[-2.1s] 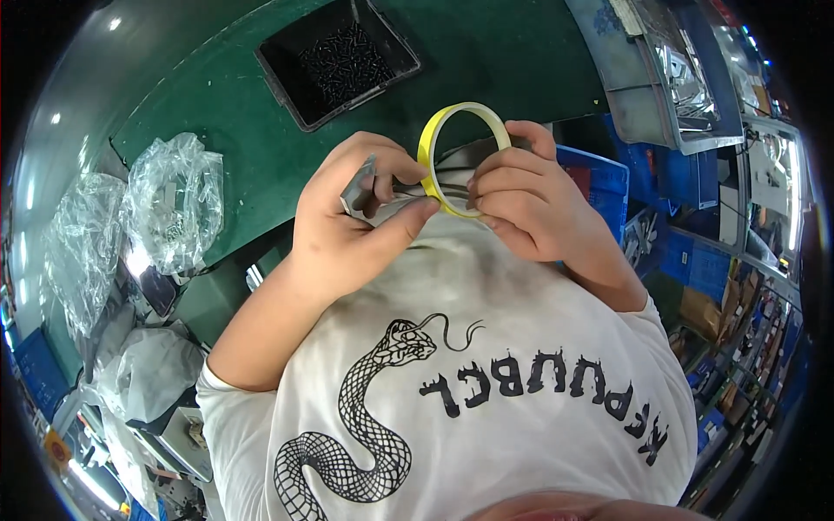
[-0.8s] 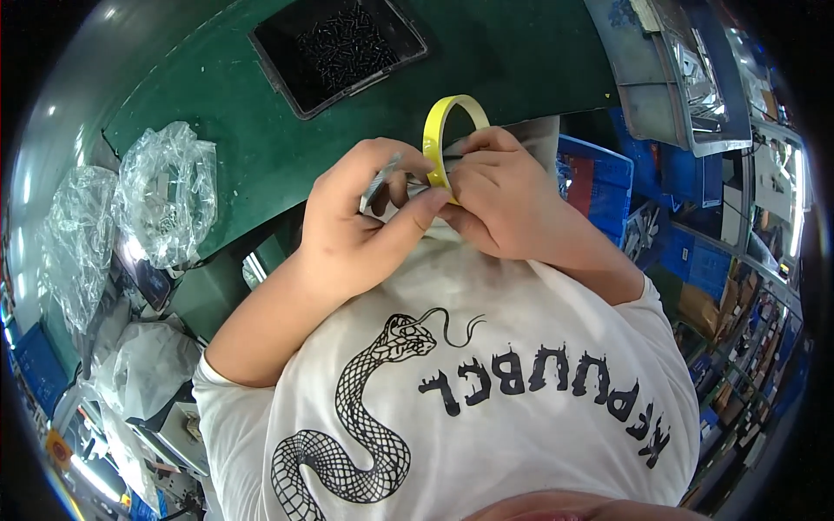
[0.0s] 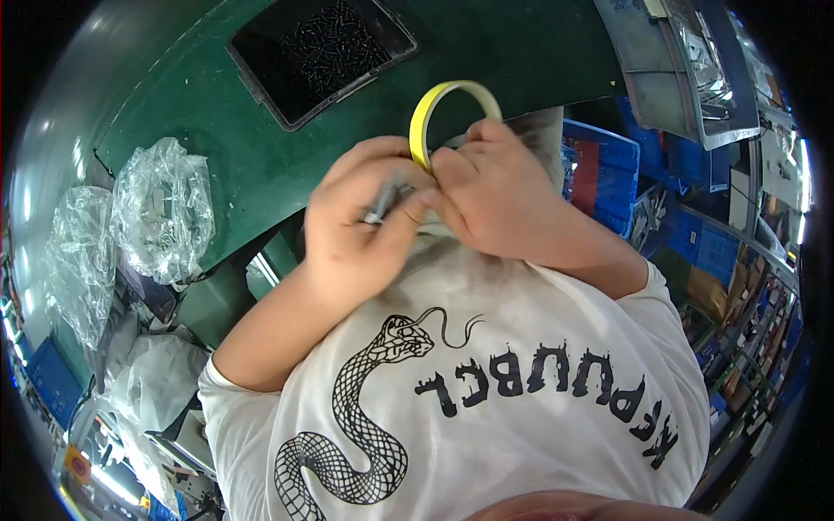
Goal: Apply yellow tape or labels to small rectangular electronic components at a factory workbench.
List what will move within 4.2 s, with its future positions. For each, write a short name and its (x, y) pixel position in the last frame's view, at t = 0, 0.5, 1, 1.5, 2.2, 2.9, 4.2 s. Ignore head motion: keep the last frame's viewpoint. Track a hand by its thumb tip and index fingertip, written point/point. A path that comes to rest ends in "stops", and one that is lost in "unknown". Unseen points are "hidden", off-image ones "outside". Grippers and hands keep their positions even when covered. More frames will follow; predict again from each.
yellow tape roll: (456, 134) (452, 137) (461, 132) (460, 138) (451, 150) (460, 138) (464, 145)
flat silver metal strip: (383, 202) (352, 192) (388, 202) (371, 220) (414, 224) (372, 207) (388, 209)
left hand: (422, 191)/(419, 176) (408, 182)/(398, 157) (421, 193)/(419, 176) (399, 181)/(405, 157) (402, 198)/(397, 177) (401, 181)/(402, 155) (400, 174)/(406, 159)
right hand: (430, 201)/(438, 182) (424, 202)/(436, 185) (435, 195)/(451, 182) (440, 203)/(453, 191) (455, 208)/(452, 198) (445, 205)/(466, 195) (446, 206)/(466, 193)

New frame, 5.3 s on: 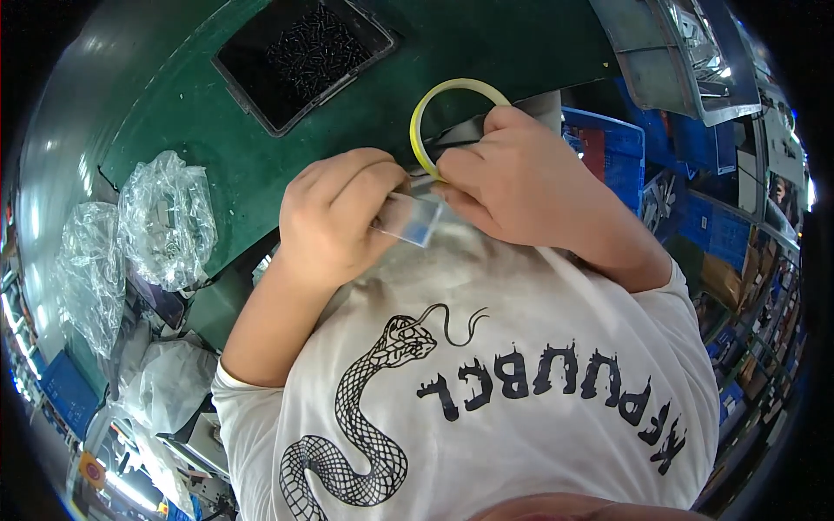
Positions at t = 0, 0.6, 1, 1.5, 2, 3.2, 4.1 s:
yellow tape roll: (463, 132) (454, 144) (451, 154) (447, 155) (452, 137) (446, 137) (459, 153)
flat silver metal strip: (404, 219) (385, 208) (417, 218) (420, 231) (410, 230) (393, 161) (395, 173)
left hand: (397, 194)/(399, 175) (389, 182)/(397, 164) (400, 199)/(397, 174) (402, 206)/(400, 183) (404, 212)/(405, 195) (399, 160)/(397, 167) (420, 186)/(392, 154)
right hand: (446, 196)/(467, 182) (444, 205)/(461, 193) (457, 213)/(465, 201) (456, 218)/(461, 205) (439, 190)/(422, 170) (438, 158)/(441, 148) (438, 169)/(427, 113)

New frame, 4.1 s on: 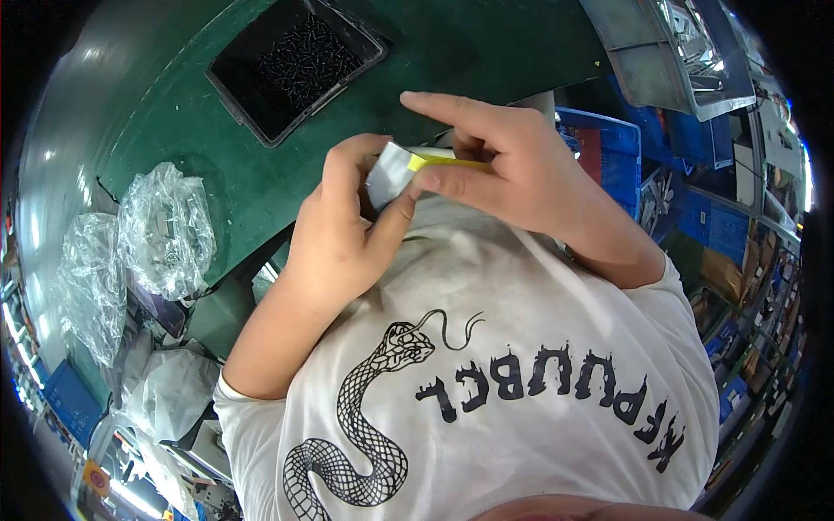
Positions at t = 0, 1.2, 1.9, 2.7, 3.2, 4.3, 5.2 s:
yellow tape roll: (451, 159) (433, 122) (431, 133) (371, 3) hidden (466, 36) (466, 36)
flat silver metal strip: (388, 180) (359, 150) (352, 208) (368, 106) (365, 93) (461, 165) hidden
left hand: (413, 192)/(385, 161) (369, 160)/(363, 132) (361, 166)/(369, 152) (314, 31)/(318, 57) (314, 14)/(308, 40) (465, 110)/(501, 113) (379, 169)/(365, 172)
right hand: (430, 175)/(418, 120) (445, 163)/(412, 130) (446, 175)/(404, 151) (396, 20)/(364, 18) (382, 20)/(354, 14) (446, 239)/(418, 204) (693, 73)/(692, 66)

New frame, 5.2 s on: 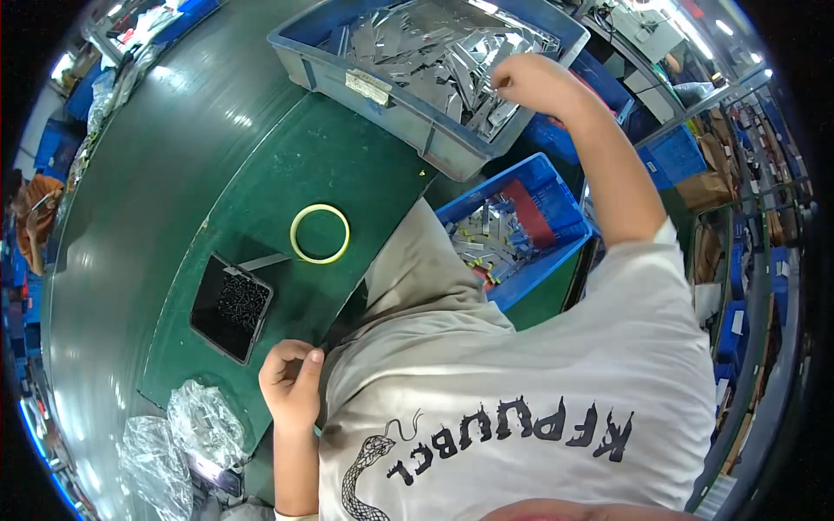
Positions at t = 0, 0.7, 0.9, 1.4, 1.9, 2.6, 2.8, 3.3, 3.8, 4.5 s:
yellow tape roll: (319, 233) (319, 233) (319, 233) (319, 233) (316, 235) (314, 305) (313, 307) (312, 316) (311, 326) (318, 313)
flat silver metal strip: hidden (470, 98) (412, 96) (340, 232) (296, 342) (300, 340) (302, 341) (301, 349) (300, 352) (298, 359)
left hand: (313, 353)/(304, 359) (306, 352)/(308, 359) (305, 350)/(312, 349) (269, 345)/(315, 335) (290, 335)/(290, 325) (303, 347)/(305, 334) (306, 349)/(309, 337) (308, 345)/(315, 341) (305, 348)/(319, 361) (286, 347)/(302, 340)
right hand: (502, 91)/(499, 85) (485, 96)/(482, 91) (426, 100)/(422, 95) (346, 383)/(343, 379) (325, 255)/(315, 242) (342, 324)/(335, 317) (340, 324)/(333, 317) (338, 335)/(330, 327) (340, 344)/(330, 333) (349, 327)/(317, 331)

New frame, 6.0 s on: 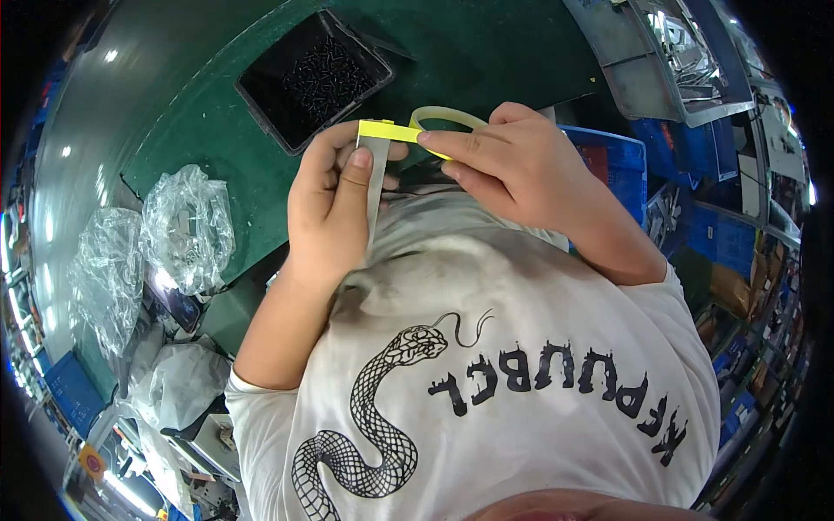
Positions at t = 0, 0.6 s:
right hand: (454, 168)/(422, 142) (465, 171)/(439, 146)

